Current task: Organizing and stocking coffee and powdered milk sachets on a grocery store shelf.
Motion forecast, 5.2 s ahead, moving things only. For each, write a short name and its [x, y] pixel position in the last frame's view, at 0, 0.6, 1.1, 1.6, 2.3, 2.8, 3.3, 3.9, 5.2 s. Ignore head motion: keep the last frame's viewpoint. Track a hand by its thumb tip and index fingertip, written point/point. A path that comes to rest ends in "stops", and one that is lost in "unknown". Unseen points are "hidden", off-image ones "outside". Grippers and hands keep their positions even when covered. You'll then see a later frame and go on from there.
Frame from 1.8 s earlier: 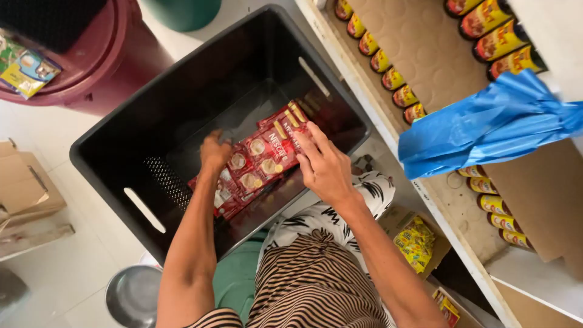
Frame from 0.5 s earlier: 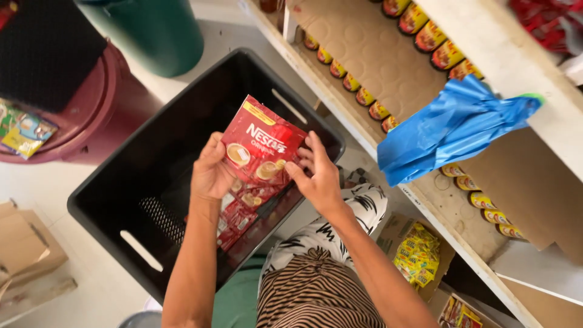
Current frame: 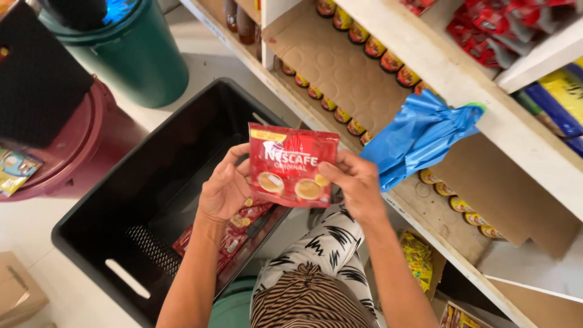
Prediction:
red Nescafe Original twin sachet: [292, 166] [338, 177] [344, 173] [360, 187] [491, 189] outside outside outside outside
left hand: [229, 166]/[249, 146] [325, 170]/[330, 163] [349, 159]/[373, 138] [375, 193]/[375, 180] [573, 193]/outside outside unknown
right hand: [327, 165]/[324, 162] [379, 169]/[375, 162] [366, 199]/[357, 191] [424, 202]/[419, 192] outside outside unknown

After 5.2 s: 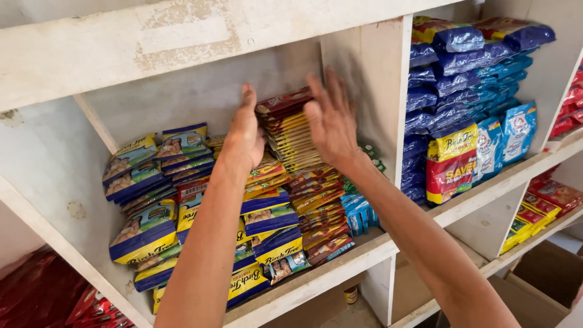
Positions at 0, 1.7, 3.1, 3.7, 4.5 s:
left hand: [246, 85]/[272, 96] outside outside outside outside
right hand: [309, 105]/[312, 74] outside outside outside outside

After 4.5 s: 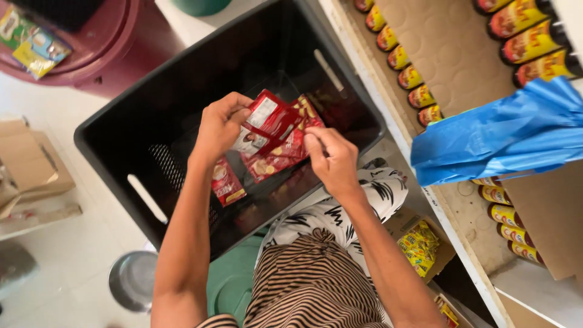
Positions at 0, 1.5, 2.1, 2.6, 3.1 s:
red Nescafe Original twin sachet: [263, 124] [364, 109] [385, 151] [430, 205] [434, 227]
left hand: [248, 114]/[253, 108] [324, 108]/[320, 107] [380, 147]/[382, 130] [414, 196]/[416, 180] [425, 218]/[428, 208]
right hand: [309, 137]/[310, 126] [366, 143]/[363, 134] [428, 185]/[428, 164] [454, 242]/[456, 225] [445, 263]/[459, 241]

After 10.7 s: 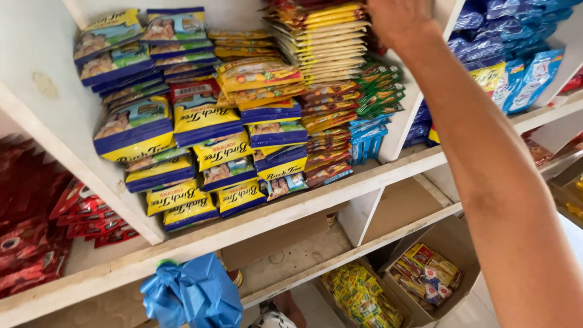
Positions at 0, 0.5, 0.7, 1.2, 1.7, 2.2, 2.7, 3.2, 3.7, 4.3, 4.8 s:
red Nescafe Original twin sachet: hidden [365, 30] [363, 18] [347, 21] [348, 31] [348, 30] [353, 21] [373, 30] [402, 15] stops

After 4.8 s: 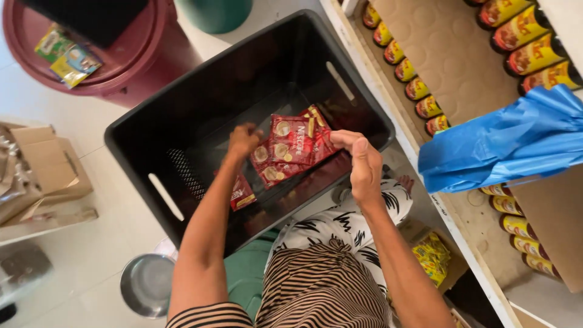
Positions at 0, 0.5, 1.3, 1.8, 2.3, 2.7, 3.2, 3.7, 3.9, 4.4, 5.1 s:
red Nescafe Original twin sachet: [292, 139] [297, 140] [433, 121] [565, 191] outside outside outside hidden hidden hidden hidden
left hand: [262, 130]/[254, 124] [281, 142]/[272, 132] [351, 127]/[354, 103] [442, 149]/[447, 143] [493, 170]/[501, 174] [546, 200]/[541, 201] outside outside outside outside outside
right hand: [360, 140]/[333, 139] [355, 141]/[333, 140] [410, 144]/[403, 135] [517, 187]/[511, 178] [515, 233]/[512, 220] [548, 272]/[544, 257] outside unknown

